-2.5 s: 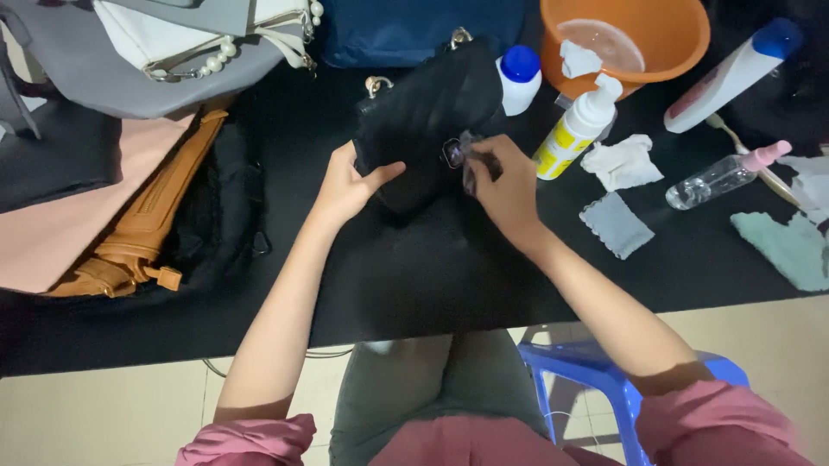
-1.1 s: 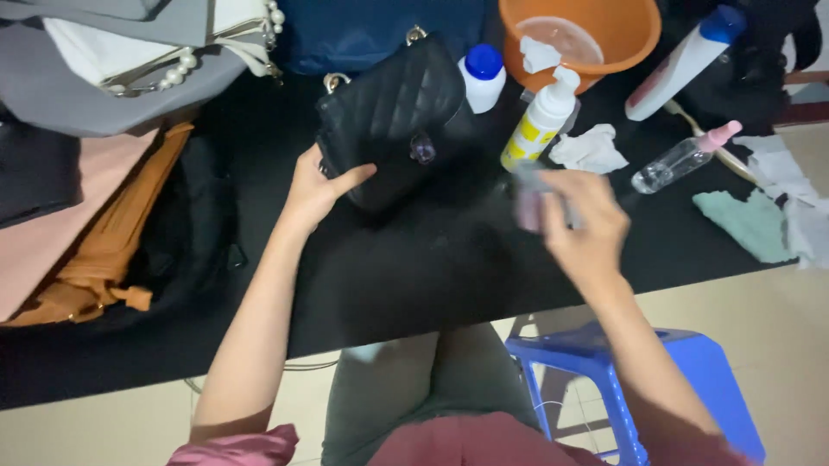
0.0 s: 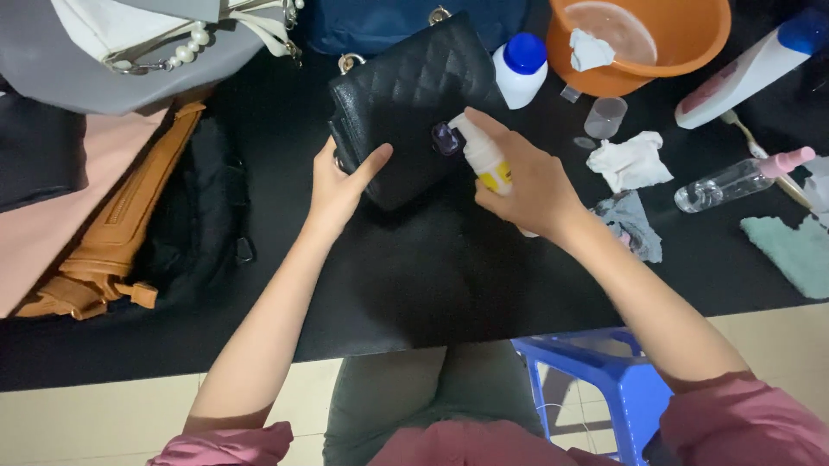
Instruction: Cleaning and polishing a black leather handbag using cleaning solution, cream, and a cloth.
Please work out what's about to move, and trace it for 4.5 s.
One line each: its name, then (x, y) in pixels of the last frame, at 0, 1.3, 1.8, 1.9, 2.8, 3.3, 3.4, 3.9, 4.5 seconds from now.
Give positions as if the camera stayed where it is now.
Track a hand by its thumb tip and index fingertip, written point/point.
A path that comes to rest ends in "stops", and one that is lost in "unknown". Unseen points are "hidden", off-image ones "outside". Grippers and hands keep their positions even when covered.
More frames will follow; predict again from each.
white and yellow pump bottle: (490, 166) (578, 140) (579, 147) stops
crumpled white wipe: (618, 163) (618, 163) (618, 163) (618, 163) (459, 148) (435, 136) (440, 145) (444, 131) (454, 145)
right hand: (464, 187)/(479, 131) (550, 143)/(645, 87) (722, 14)/outside (665, 93)/(665, 91) (466, 151)/(464, 147) (440, 142)/(437, 139) (450, 150)/(439, 146) (447, 131)/(446, 118) (446, 155)/(456, 142)

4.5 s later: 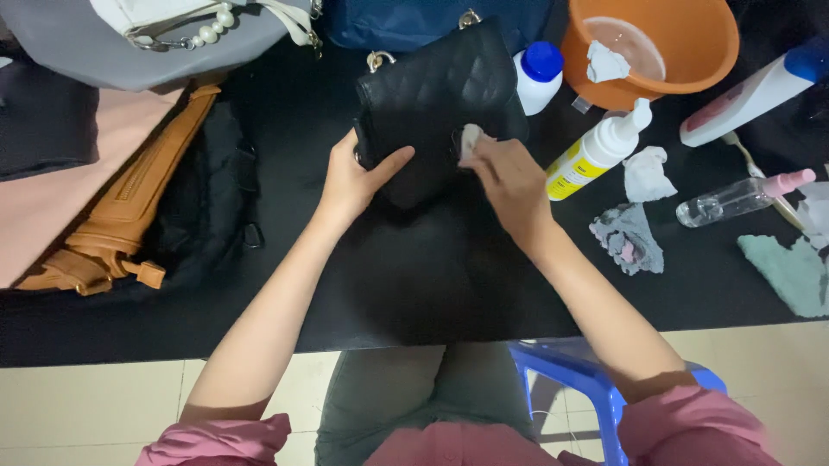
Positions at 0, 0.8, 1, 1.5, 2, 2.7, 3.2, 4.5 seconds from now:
crumpled white wipe: (471, 144) (463, 139) (469, 133) (460, 128) (462, 137) (464, 138) (471, 149) (475, 149)
right hand: (460, 153)/(472, 141) (459, 146)/(459, 137) (464, 139)/(465, 128) (453, 131)/(458, 112) (465, 161)/(451, 139) (478, 153)/(453, 132) (491, 166)/(459, 141) (491, 164)/(461, 135)

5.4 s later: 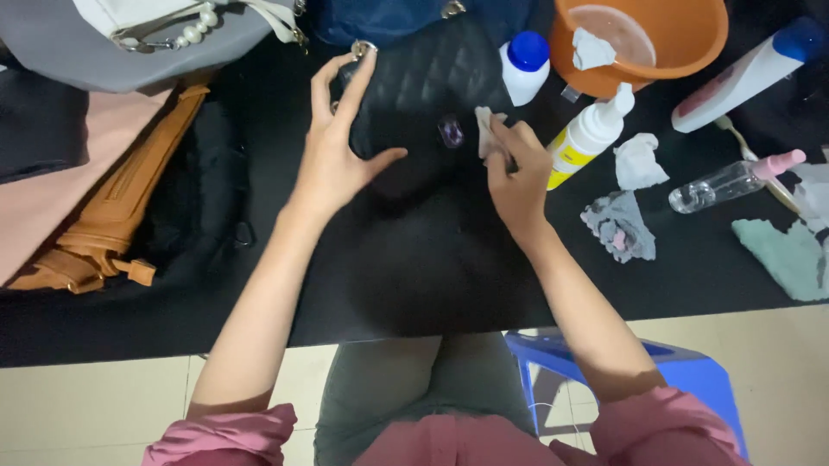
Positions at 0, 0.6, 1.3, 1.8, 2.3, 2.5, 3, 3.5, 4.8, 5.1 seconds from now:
black quilted leather handbag: (420, 106) (432, 105) (437, 113) (435, 116) (442, 127) (441, 124) (434, 112) (434, 114) (446, 130) (446, 130)
stained grey-purple polishing cloth: (618, 228) (618, 228) (618, 228) (618, 228) (618, 228) (616, 220) (442, 131) (446, 152) (620, 226) (620, 226)
crumpled white wipe: (488, 132) (468, 134) (462, 182) (738, 160) (629, 166) stops
left hand: (408, 150)/(372, 56) (410, 155)/(383, 52) (418, 165)/(375, 50) (401, 158)/(380, 107) (404, 158)/(370, 106) (412, 153)/(389, 116) (404, 142)/(387, 116) (404, 140)/(390, 113) (349, 132)/(325, 71) (335, 124)/(299, 67)
right hand: (499, 144)/(486, 120) (478, 155)/(469, 147) (472, 199)/(451, 180) (738, 183)/(754, 171) (615, 212)/(644, 191) (637, 229)/(639, 205) (461, 132)/(436, 120) (466, 150)/(442, 153) (583, 13)/outside (533, 73)/(512, 30)

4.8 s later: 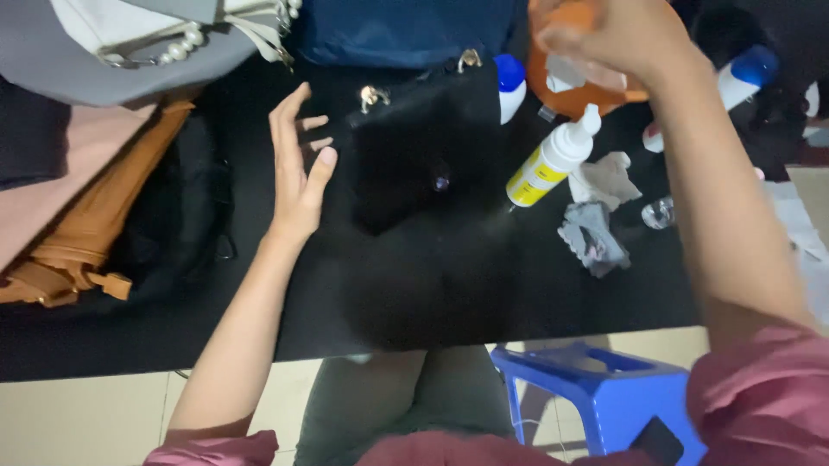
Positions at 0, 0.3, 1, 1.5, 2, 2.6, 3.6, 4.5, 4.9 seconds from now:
white cream jar: (510, 100) (509, 98) (472, 190) (401, 364) (413, 376) (358, 330) (297, 315) (346, 286) (311, 312)
blue jar lid: (509, 73) (504, 70) (485, 158) (453, 311) (433, 380) (391, 319) (454, 287) stops
left hand: (327, 150)/(305, 91) (314, 142)/(280, 86) (303, 148)/(250, 90) (336, 399)/(350, 252) (374, 295)/(417, 293) (330, 268)/(384, 275) (275, 251)/(364, 242) (308, 231)/(370, 229) (280, 246)/(354, 246)
right hand: (552, 40)/outside (510, 95)/(489, 54) unknown

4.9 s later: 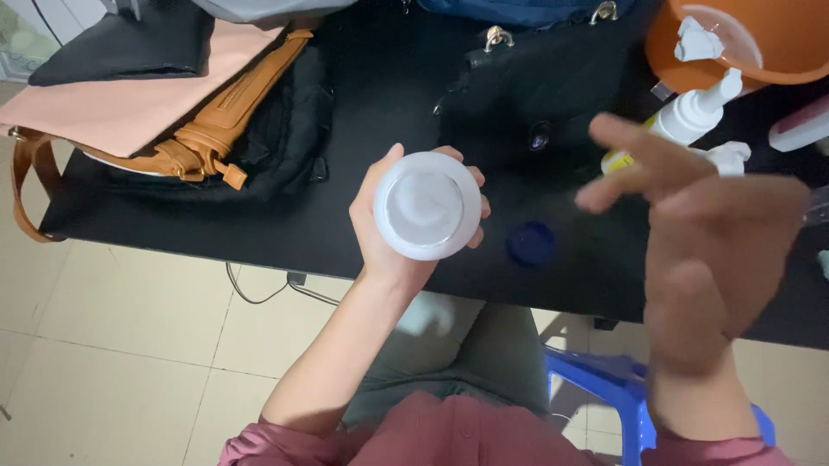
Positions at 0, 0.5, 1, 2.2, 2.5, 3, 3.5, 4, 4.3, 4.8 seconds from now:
black quilted leather handbag: (528, 93) (528, 93) (528, 93) (528, 93) (528, 93) (528, 93) (528, 93) (539, 71) (536, 64) (537, 61)
white cream jar: (426, 205) (431, 220) (436, 221) (377, 166) (394, 160) (370, 135) stops
left hand: (396, 151)/(462, 166) (351, 181)/(440, 160) (347, 184)/(447, 165) (393, 185)/(359, 137) (427, 185)/(375, 122) (398, 178)/(348, 85) (464, 158)/(424, 86) (516, 50)/(481, 41) (512, 40)/(479, 31) (510, 38)/(480, 31)
right hand: (683, 260)/(675, 204) (534, 415)/(496, 298) (510, 385)/(469, 251) (684, 201)/(645, 183) (648, 195)/(614, 182) (625, 199)/(603, 189) (653, 206)/(625, 193) (573, 163)/(574, 134) (549, 151)/(546, 118) (543, 163)/(540, 122)

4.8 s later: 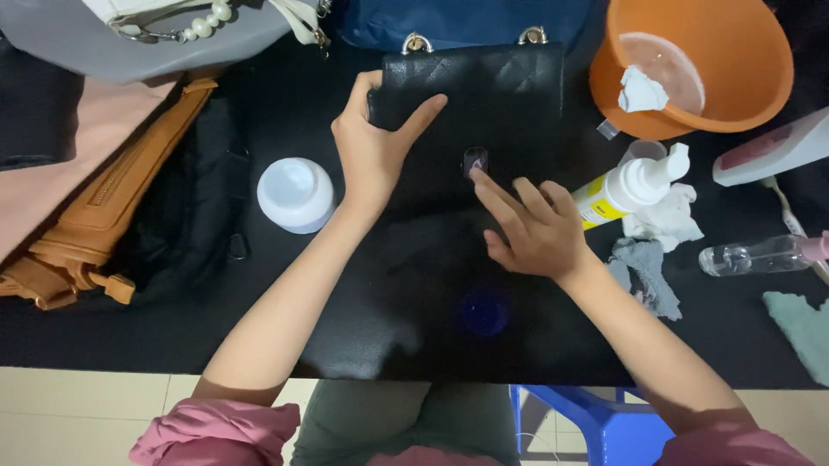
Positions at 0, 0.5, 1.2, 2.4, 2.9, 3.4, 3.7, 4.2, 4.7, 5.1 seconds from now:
right hand: (487, 231)/(480, 187) (485, 224)/(482, 170) (488, 235)/(478, 177) (485, 230)/(472, 171) (484, 229)/(478, 165) (488, 229)/(481, 165) (493, 229)/(486, 166) (501, 227)/(487, 167) (495, 228)/(478, 161) (498, 233)/(479, 169)

